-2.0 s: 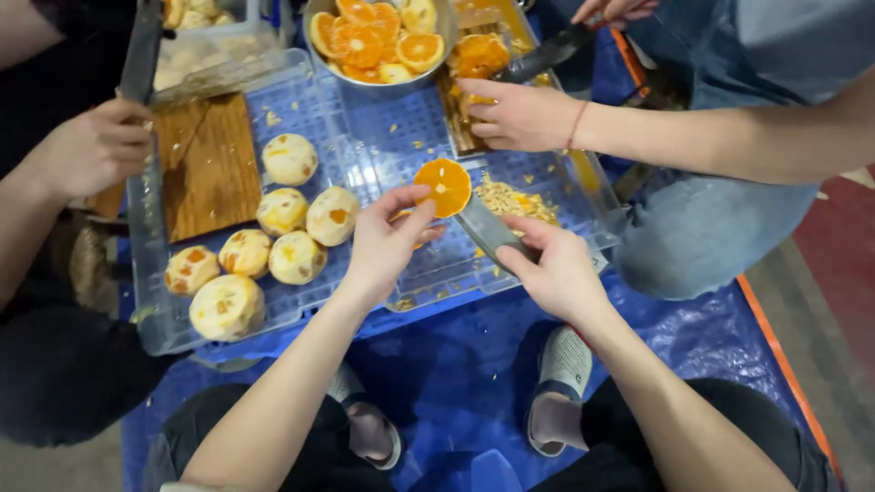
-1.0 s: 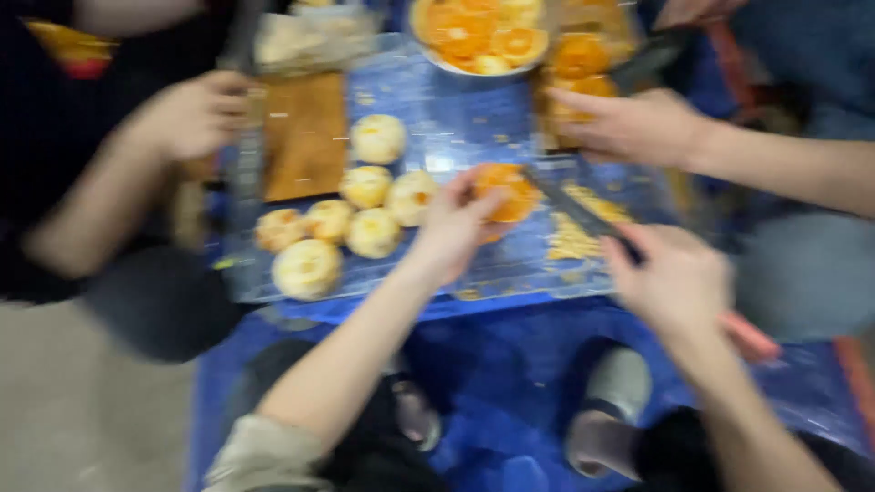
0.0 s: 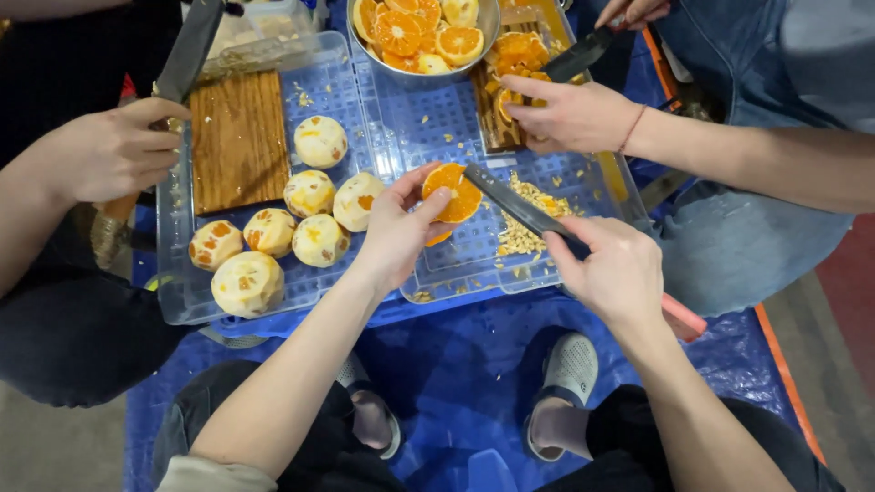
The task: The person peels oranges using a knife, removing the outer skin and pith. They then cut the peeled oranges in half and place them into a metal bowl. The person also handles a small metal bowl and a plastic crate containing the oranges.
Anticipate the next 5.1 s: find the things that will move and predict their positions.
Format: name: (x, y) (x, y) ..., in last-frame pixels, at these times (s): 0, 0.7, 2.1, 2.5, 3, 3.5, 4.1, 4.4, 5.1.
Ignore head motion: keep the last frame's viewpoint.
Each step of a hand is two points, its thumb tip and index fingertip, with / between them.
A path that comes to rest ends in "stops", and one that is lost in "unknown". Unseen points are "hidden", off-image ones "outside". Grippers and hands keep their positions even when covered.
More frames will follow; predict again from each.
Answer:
knife with red handle: (581, 249) (581, 247) (546, 258) (556, 250) (550, 250) stops
left hand: (451, 188)/(439, 164) (450, 195)/(437, 171) (435, 175)/(449, 171) (459, 194)/(451, 178) (457, 194)/(457, 182) (448, 183)/(454, 172) (451, 193)/(459, 182) (445, 185)/(453, 175) (459, 200)/(458, 179)
right hand: (552, 233)/(563, 230) (554, 232)/(563, 222) (530, 239)/(533, 225) (541, 234)/(542, 222) (537, 232)/(539, 224) stops

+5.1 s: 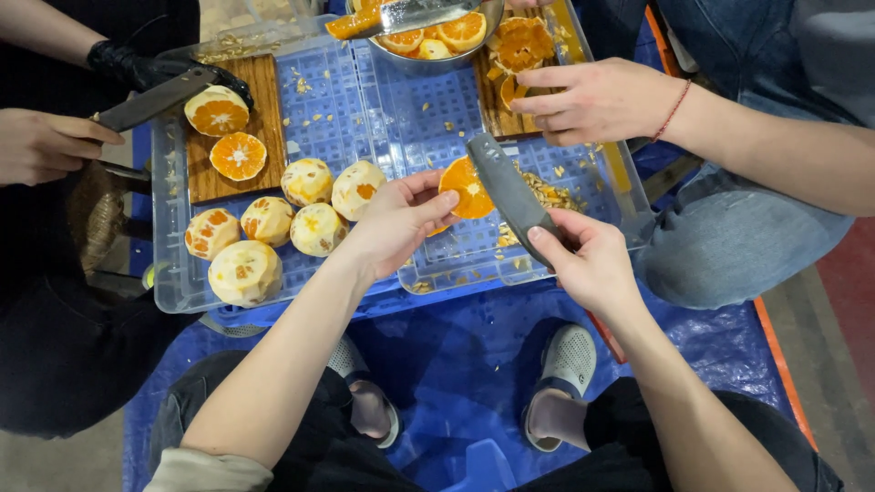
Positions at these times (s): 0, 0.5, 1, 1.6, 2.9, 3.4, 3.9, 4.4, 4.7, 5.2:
knife with red handle: (547, 246) (556, 275) (557, 268) (555, 241) (563, 231) (558, 237) (552, 241) (564, 235) (566, 241) (554, 242)
round orange slice: (468, 187) (447, 170) (491, 173) (457, 179) (437, 133) (441, 44) stops
orange end slice: (436, 224) (436, 224) (436, 224) (436, 224) (436, 224) (436, 224) (446, 228) (465, 219) (452, 200) (451, 200)
left hand: (459, 195)/(459, 174) (439, 183)/(435, 161) (442, 188)/(446, 167) (450, 187)/(444, 164) (426, 135)/(422, 122) (404, 44)/(405, 23) (419, 229)/(433, 196) (472, 214)/(456, 177) (457, 203)/(451, 175) (455, 197)/(448, 175)
right hand: (536, 231)/(535, 222) (537, 269)/(537, 263) (534, 238)/(539, 228) (545, 231)/(549, 210) (547, 226)/(553, 212) (547, 233)/(547, 216) (542, 238)/(543, 213) (541, 230)/(543, 214) (539, 233)/(551, 203) (537, 219)/(535, 201)

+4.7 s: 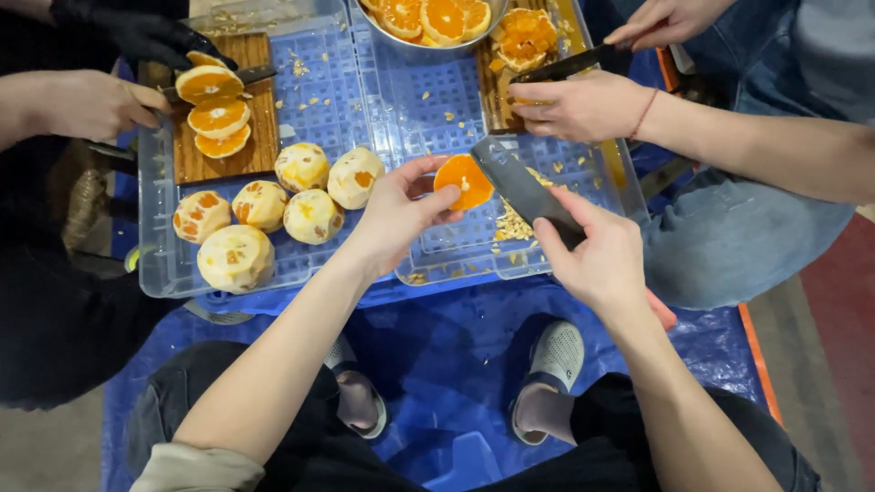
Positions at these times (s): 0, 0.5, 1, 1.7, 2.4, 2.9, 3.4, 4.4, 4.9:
knife with red handle: (567, 230) (553, 231) (559, 240) (565, 243) (570, 247) (573, 244) (574, 246) (566, 242) (561, 248)
orange end slice: (463, 182) (462, 181) (450, 181) (448, 181) (450, 184) (452, 183) (453, 186) (446, 172) (448, 167)
left hand: (457, 188)/(450, 159) (455, 182)/(447, 159) (451, 180)/(442, 159) (448, 178)/(441, 155) (446, 179)/(443, 158) (448, 178)/(443, 157) (449, 179)/(445, 158) (439, 172)/(431, 170) (435, 169)/(427, 173)
right hand: (540, 221)/(553, 191) (537, 208)/(536, 189) (532, 230)/(532, 208) (534, 227)/(531, 207) (536, 229)/(529, 210) (539, 225)/(537, 207) (541, 227)/(540, 208) (537, 229)/(545, 202) (527, 235)/(537, 210)

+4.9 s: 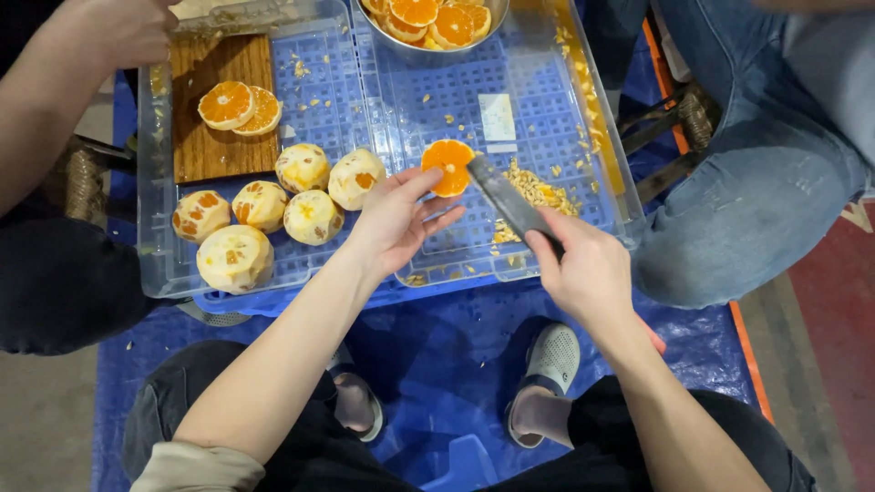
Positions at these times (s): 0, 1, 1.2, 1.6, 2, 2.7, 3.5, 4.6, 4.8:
knife with red handle: (561, 250) (554, 252) (554, 252) (554, 252) (549, 254) (552, 266) (553, 266) (557, 249) (554, 248)
orange end slice: (448, 167) (471, 175) (472, 177) (457, 182) (463, 183) (469, 170) (491, 193) (459, 177) (461, 178)
left hand: (437, 169)/(428, 172) (463, 176)/(460, 166) (464, 178)/(461, 166) (451, 180)/(446, 169) (451, 169)/(456, 172) (464, 183)/(463, 166) (468, 196)/(491, 194) (449, 167)/(449, 151) (451, 168)/(451, 149)
right hand: (527, 236)/(538, 212) (534, 231)/(544, 209) (534, 232)/(547, 210) (534, 237)/(542, 211) (532, 236)/(539, 212) (527, 256)/(527, 244) (531, 247)/(534, 226) (535, 235)/(545, 207) (534, 233)/(543, 205)

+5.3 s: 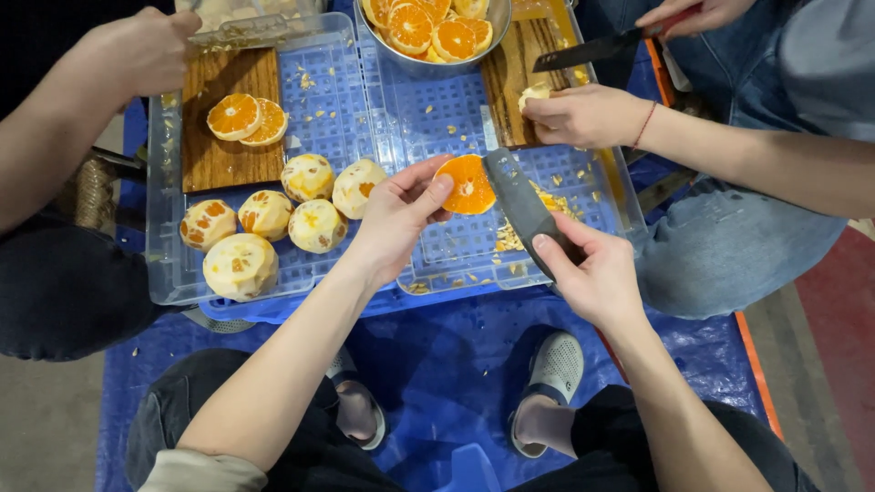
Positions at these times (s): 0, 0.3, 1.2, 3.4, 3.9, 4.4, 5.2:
knife with red handle: (558, 257) (558, 255) (552, 252) hidden hidden hidden (525, 275)
peeled orange: hidden hidden hidden (280, 446) (254, 455) outside (456, 204)
left hand: (451, 179)/(451, 159) (453, 177)/(448, 155) (459, 183)/(455, 161) (273, 433)/(253, 440) (261, 442)/(239, 440) outside (474, 233)/(456, 166)

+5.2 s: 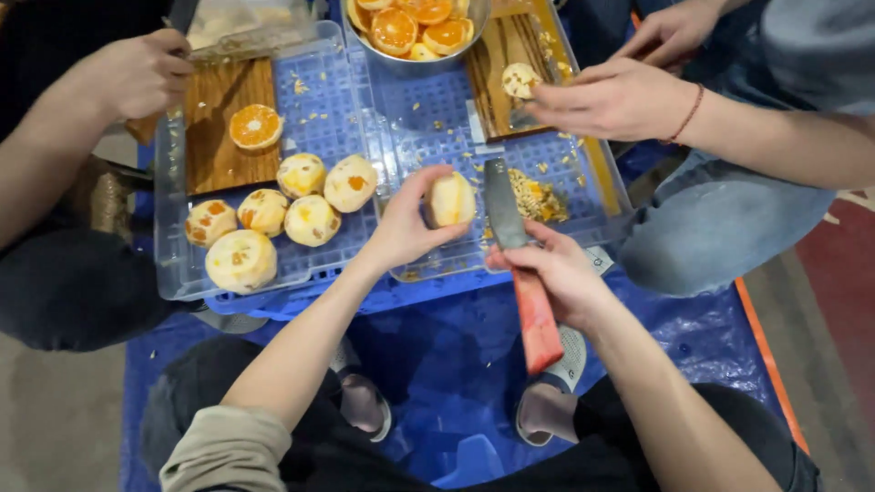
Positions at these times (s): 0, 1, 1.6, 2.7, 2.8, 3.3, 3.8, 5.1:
knife with red handle: (521, 267) (516, 272) (490, 265) (471, 235) (473, 236) (478, 246) (477, 270) (469, 261)
left hand: (468, 227)/(449, 163) (457, 213)/(441, 171) (457, 208)/(440, 164) (459, 211)/(443, 170) (458, 210)/(441, 167) (456, 204)/(439, 165) (450, 195)/(432, 160) (439, 192)/(429, 165)
right hand: (506, 256)/(509, 225) (511, 291)/(522, 254) (488, 299)/(489, 254) (470, 251)/(471, 215) (473, 254)/(472, 216) (478, 262)/(479, 226) (473, 291)/(475, 250) (468, 295)/(473, 252)

